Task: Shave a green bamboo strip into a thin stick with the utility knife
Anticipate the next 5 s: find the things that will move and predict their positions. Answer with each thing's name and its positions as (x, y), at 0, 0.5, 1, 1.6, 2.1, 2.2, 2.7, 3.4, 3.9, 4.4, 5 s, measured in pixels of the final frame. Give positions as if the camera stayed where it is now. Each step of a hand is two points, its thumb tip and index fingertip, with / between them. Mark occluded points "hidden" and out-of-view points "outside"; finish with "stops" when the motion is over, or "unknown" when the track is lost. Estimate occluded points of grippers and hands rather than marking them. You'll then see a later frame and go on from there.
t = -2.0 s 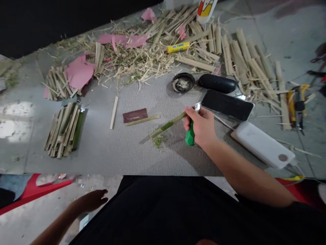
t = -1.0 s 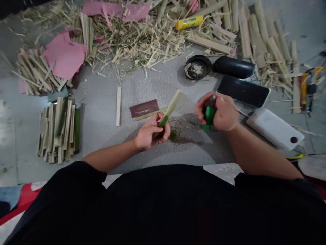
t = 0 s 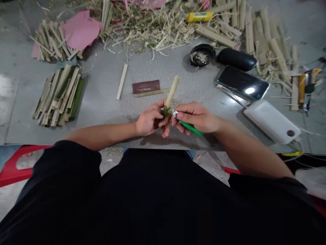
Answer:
partly shaved green bamboo strip: (170, 97) (174, 106) (174, 105) (175, 102) (177, 104) stops
green utility knife: (188, 125) (185, 128) (181, 130) (178, 128) stops
left hand: (166, 119)/(167, 111) (167, 129)/(165, 116) (174, 133)/(166, 117) (177, 118)/(168, 115) (176, 130)/(167, 116) (176, 130)/(168, 117) (175, 129)/(168, 118) (176, 125)/(166, 116) (173, 123)/(167, 115) stops
right hand: (168, 119)/(175, 127) (167, 120)/(170, 127) (162, 121)/(174, 129) (161, 114)/(173, 126) (161, 118)/(176, 128) (162, 118)/(176, 128) (164, 119)/(175, 130) (163, 119)/(176, 129) (161, 119)/(175, 128) (164, 114)/(174, 126) (160, 117)/(173, 129)

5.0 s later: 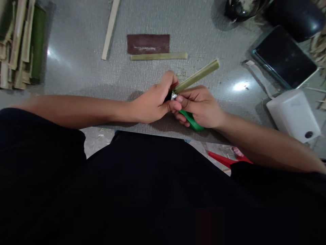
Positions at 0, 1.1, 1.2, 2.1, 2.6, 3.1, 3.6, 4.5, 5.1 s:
partly shaved green bamboo strip: (193, 80) (194, 81) (194, 83) (195, 79) (195, 77) (192, 71) (190, 69) (182, 76) (186, 73)
left hand: (180, 108)/(174, 92) (183, 104)/(174, 92) (183, 103)/(173, 92) (185, 107)/(173, 93) (185, 101)/(172, 91) (184, 98)/(176, 85) (189, 94)/(169, 83) (177, 92)/(164, 86) (179, 90)/(164, 83)
right hand: (166, 94)/(178, 113) (163, 89)/(178, 111) (165, 91)/(179, 111) (167, 91)/(180, 111) (170, 85)/(182, 108) (164, 96)/(176, 108) (164, 84)/(177, 101) (164, 90)/(176, 102) (164, 85)/(176, 102)

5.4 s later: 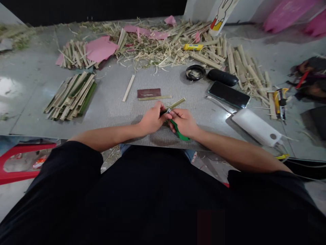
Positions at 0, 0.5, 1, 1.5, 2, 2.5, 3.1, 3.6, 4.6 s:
green utility knife: (176, 128) (179, 130) (178, 130) (180, 130) (177, 129) (178, 129) (190, 116) (192, 112) (197, 103)
left hand: (175, 113)/(159, 112) (176, 114)/(160, 114) (177, 113)/(161, 115) (176, 115)/(161, 115) (178, 113)/(161, 115) (178, 113)/(162, 115) (165, 112)/(158, 112) (167, 101)/(157, 112) (160, 97)/(158, 106)
right hand: (162, 109)/(171, 121) (161, 114)/(170, 124) (163, 112)/(171, 122) (162, 117)/(168, 124) (163, 113)/(169, 122) (162, 113)/(170, 122) (190, 91)/(186, 104) unknown

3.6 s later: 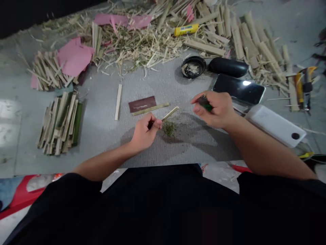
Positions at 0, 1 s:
partly shaved green bamboo strip: (167, 116) (176, 124)
green utility knife: (195, 126) (200, 115)
left hand: (163, 119)/(154, 127) (154, 115)/(154, 122)

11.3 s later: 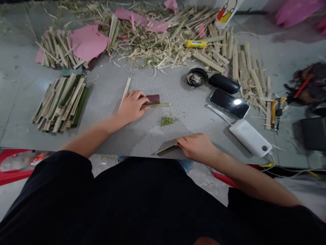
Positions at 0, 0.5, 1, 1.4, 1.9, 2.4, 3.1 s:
partly shaved green bamboo strip: (168, 148) (162, 111) (168, 113) (163, 99) (168, 103) (163, 96) (164, 96)
green utility knife: hidden hidden hidden (179, 115) (176, 123) (179, 120) (167, 142)
dark red sandpaper piece: (150, 99) (128, 97) (124, 99) stops
thin yellow-green bamboo stick: (156, 105) (135, 98) stops
pale flat bamboo stick: (125, 92) (120, 92) (118, 94) stops
small pile of green shavings: (168, 120) (164, 108) (166, 93) stops
left hand: (146, 108)/(148, 104) (128, 105)/(126, 102) unknown
right hand: (181, 143)/(182, 146) (171, 107)/(175, 111) (176, 110)/(175, 111) (171, 97)/(173, 113) (164, 113)/(167, 124) (169, 102)/(172, 117) (158, 129)/(163, 145)

